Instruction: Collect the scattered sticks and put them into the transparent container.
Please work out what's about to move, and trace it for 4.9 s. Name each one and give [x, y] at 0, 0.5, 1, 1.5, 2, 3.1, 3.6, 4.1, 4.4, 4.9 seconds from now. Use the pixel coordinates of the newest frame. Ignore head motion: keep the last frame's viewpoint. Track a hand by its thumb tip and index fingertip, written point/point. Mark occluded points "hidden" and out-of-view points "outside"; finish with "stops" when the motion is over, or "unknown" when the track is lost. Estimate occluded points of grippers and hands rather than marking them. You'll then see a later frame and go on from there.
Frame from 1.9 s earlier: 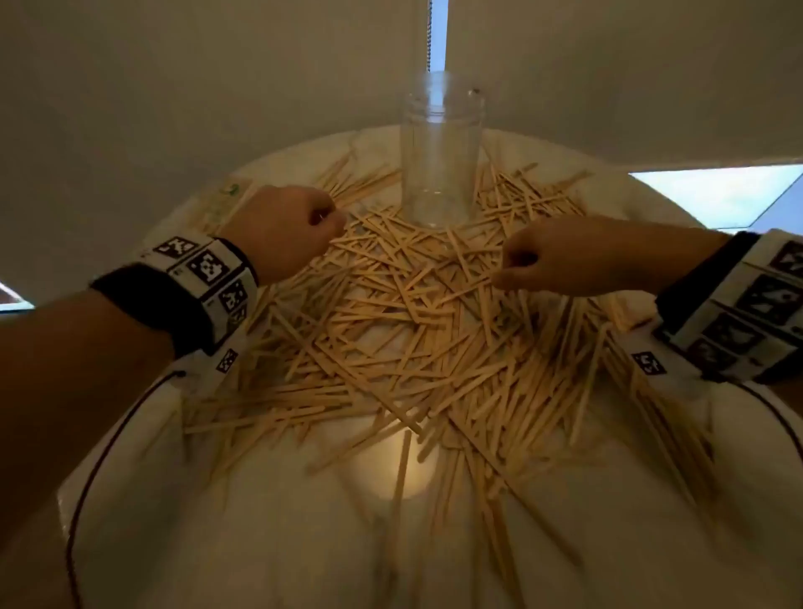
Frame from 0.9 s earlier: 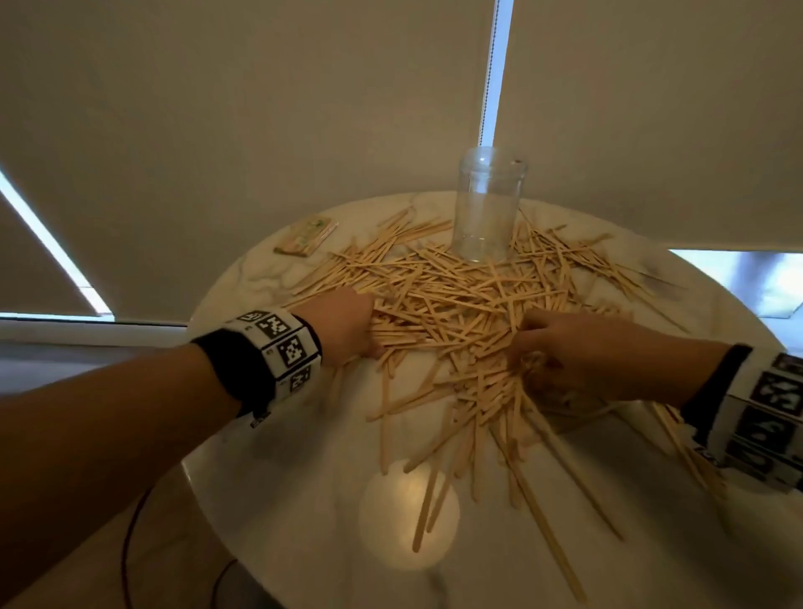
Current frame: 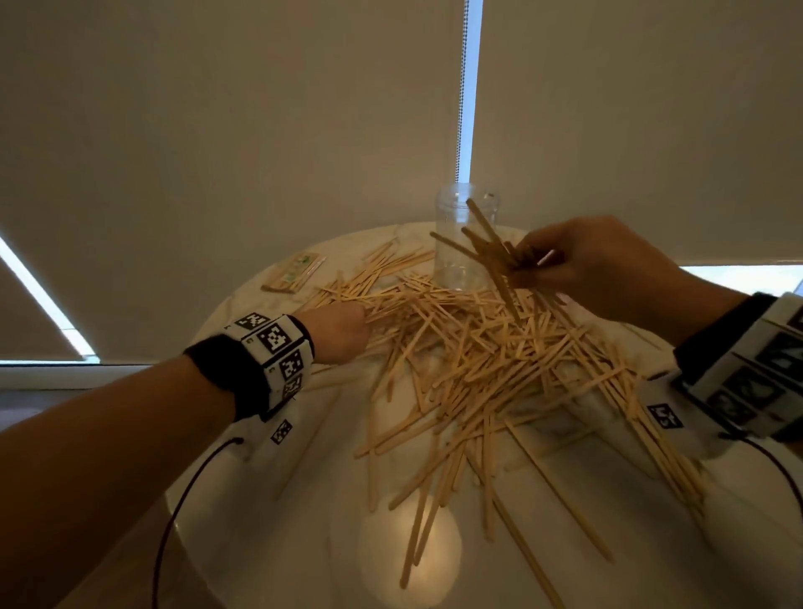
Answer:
bundle of wooden sticks: [497, 259] [476, 266] [441, 248] [445, 240] [465, 236] [415, 212] [425, 221] [446, 291] [462, 302] [451, 295]
left hand: [369, 327]/[359, 341] [410, 301]/[419, 322] [433, 260]/[453, 259] [439, 241]/[452, 268] [478, 261]/[469, 285] [429, 201]/[456, 225] [464, 229]/[482, 238] [450, 235]/[467, 272] [480, 272]/[461, 303] [449, 240]/[459, 276]
right hand: [508, 278]/[506, 275] [472, 278]/[469, 277] [439, 255]/[437, 261] [444, 230]/[453, 220] [455, 177]/[480, 133] [417, 294]/[424, 296] [439, 253]/[439, 269] [450, 303]/[456, 307] [469, 318]/[473, 310] [466, 297]/[481, 308]

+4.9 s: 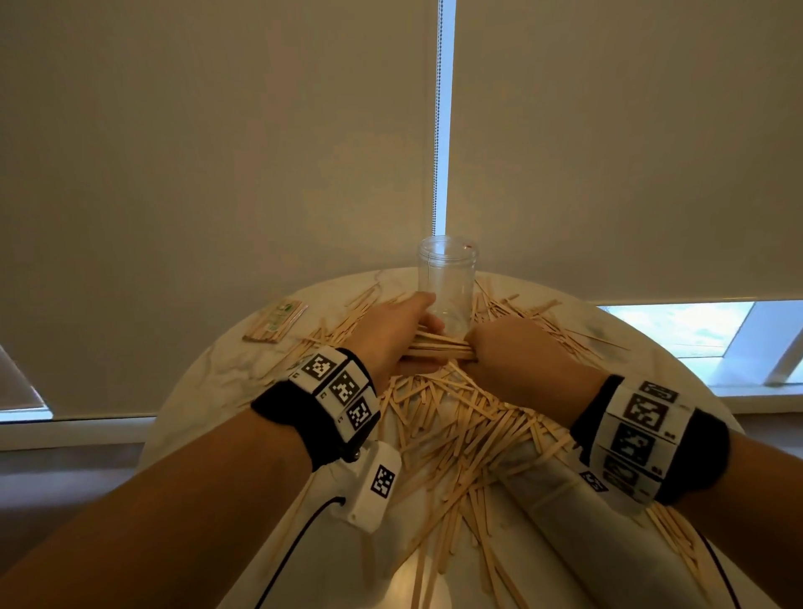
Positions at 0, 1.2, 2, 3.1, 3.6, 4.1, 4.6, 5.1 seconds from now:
bundle of wooden sticks: [439, 347] [449, 245] [452, 300] stops
bundle of wooden sticks: hidden hidden hidden [570, 467] [570, 432] [495, 384] [435, 359] [419, 347]
left hand: [435, 294]/[446, 328] [466, 271]/[420, 248] [461, 288]/[417, 272] [418, 438]/[392, 419] [401, 386]/[390, 407] [405, 367]/[410, 388] [462, 314]/[459, 380] [432, 320]/[437, 340]
right hand: [453, 348]/[468, 358] [441, 242]/[473, 235] [473, 235]/[482, 243] [549, 453]/[562, 454] [558, 421]/[569, 432] [487, 394]/[495, 402] [438, 385]/[427, 400] [458, 362]/[458, 307]

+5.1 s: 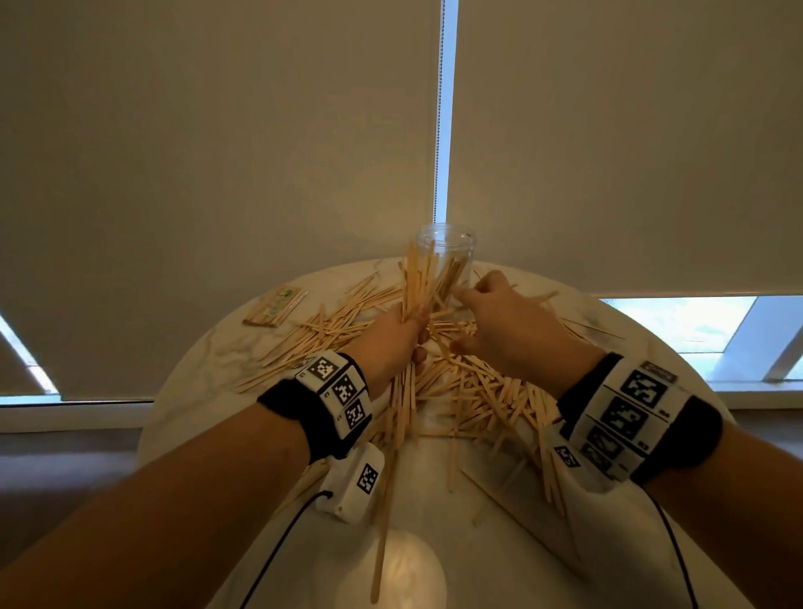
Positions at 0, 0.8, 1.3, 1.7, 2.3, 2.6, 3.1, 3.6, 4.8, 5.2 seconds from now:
bundle of wooden sticks: [412, 329] [382, 285] [420, 295] [473, 315] [396, 301] [393, 286] [417, 272] [421, 315] [436, 329] [447, 328]
left hand: [425, 303]/[430, 322] [396, 278]/[403, 289] [428, 279]/[447, 287] [506, 305]/[505, 321] [400, 258]/[402, 270] [401, 251]/[403, 268] [438, 269]/[451, 275] [386, 231]/[400, 255] [431, 286]/[435, 320] [444, 266]/[444, 313]
right hand: [449, 343]/[451, 290] [475, 351]/[470, 364] [433, 298]/[435, 299] [469, 229]/[461, 221] [421, 340]/[434, 297] [410, 379]/[421, 386] [421, 314]/[420, 331] [440, 333]/[449, 340] [445, 326]/[460, 326] [447, 330]/[474, 335]

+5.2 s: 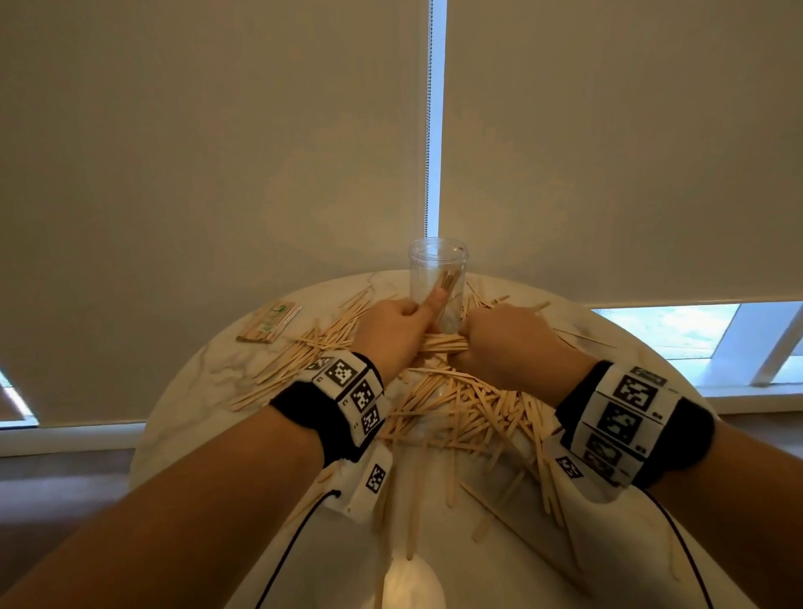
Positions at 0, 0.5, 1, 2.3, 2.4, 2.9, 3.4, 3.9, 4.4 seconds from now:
bundle of wooden sticks: [443, 343] [445, 332] [456, 224] [440, 293] stops
left hand: [439, 282]/[440, 328] [436, 300]/[422, 347] [403, 262]/[399, 266] [437, 312]/[398, 289] [425, 325]/[392, 304] [369, 472]/[314, 412] [391, 441]/[354, 423] [384, 432]/[365, 416] [382, 424]/[369, 428]
right hand: [443, 345]/[470, 349] [447, 341]/[460, 331] [464, 201]/[490, 229] [468, 267]/[483, 280] [477, 305]/[498, 320] [484, 427]/[552, 442] [482, 435]/[519, 445] [505, 439]/[515, 446] [513, 431]/[521, 443]

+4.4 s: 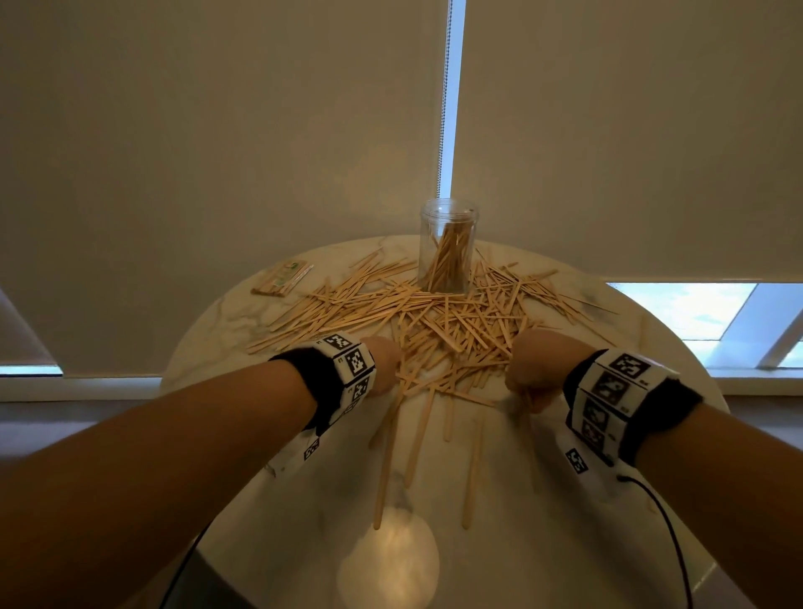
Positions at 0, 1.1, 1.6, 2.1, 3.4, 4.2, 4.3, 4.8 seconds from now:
bundle of wooden sticks: [394, 370] [398, 314] [413, 311] [380, 374] [390, 354] [411, 286] [387, 286] [302, 283]
left hand: [389, 369]/[376, 374] [408, 260]/[415, 294] [441, 263]/[444, 288] [414, 411]/[368, 410] [412, 350]/[403, 372] [442, 253]/[449, 273] [403, 254]/[415, 274] [300, 231]/[315, 256]
right hand: [512, 380]/[519, 390] [399, 317]/[405, 319] [402, 223]/[394, 240] [486, 453]/[464, 454] [524, 408]/[542, 430] [427, 293]/[416, 309] [403, 293]/[402, 315] [366, 460]/[381, 438]

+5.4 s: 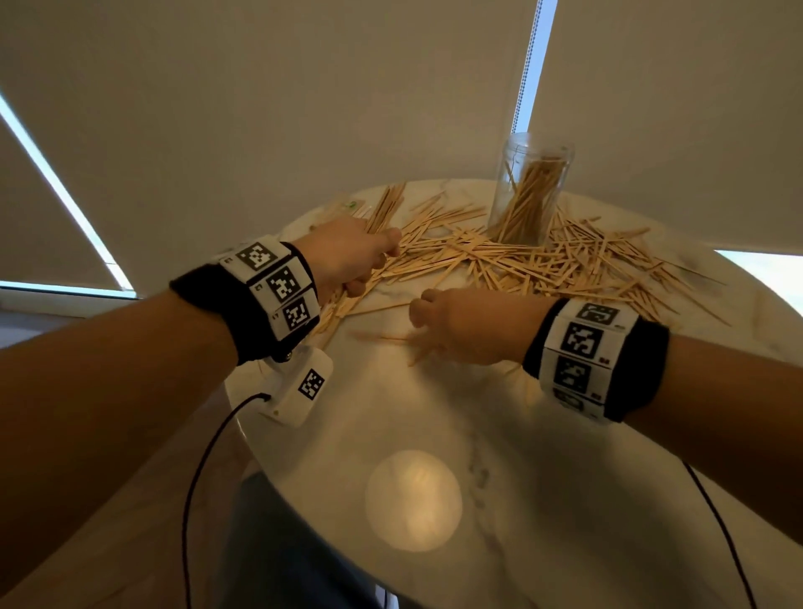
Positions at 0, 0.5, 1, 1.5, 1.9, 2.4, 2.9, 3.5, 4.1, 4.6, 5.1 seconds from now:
bundle of wooden sticks: [366, 249] [389, 255] [413, 237] [461, 220] [459, 209] [475, 239] [520, 252] [525, 259] [536, 226] [589, 126] [535, 171]
left hand: [400, 229]/[398, 254] [414, 242]/[415, 263] [434, 168]/[437, 211] [465, 172]/[481, 200] [476, 149]/[474, 194] [503, 188]/[519, 229] [547, 289]/[538, 292] [543, 208]/[505, 179] [520, 187]/[533, 202] [496, 152]/[513, 179] [538, 191]/[510, 153]
right hand: [435, 345]/[421, 327] [478, 334]/[449, 323] [521, 213]/[514, 220] [472, 220]/[484, 215] [472, 284]/[478, 293] [514, 196]/[529, 181] [515, 218]/[523, 240] [582, 193]/[596, 237] [571, 181]/[585, 241] [615, 89]/[631, 124] [533, 153]/[529, 158]

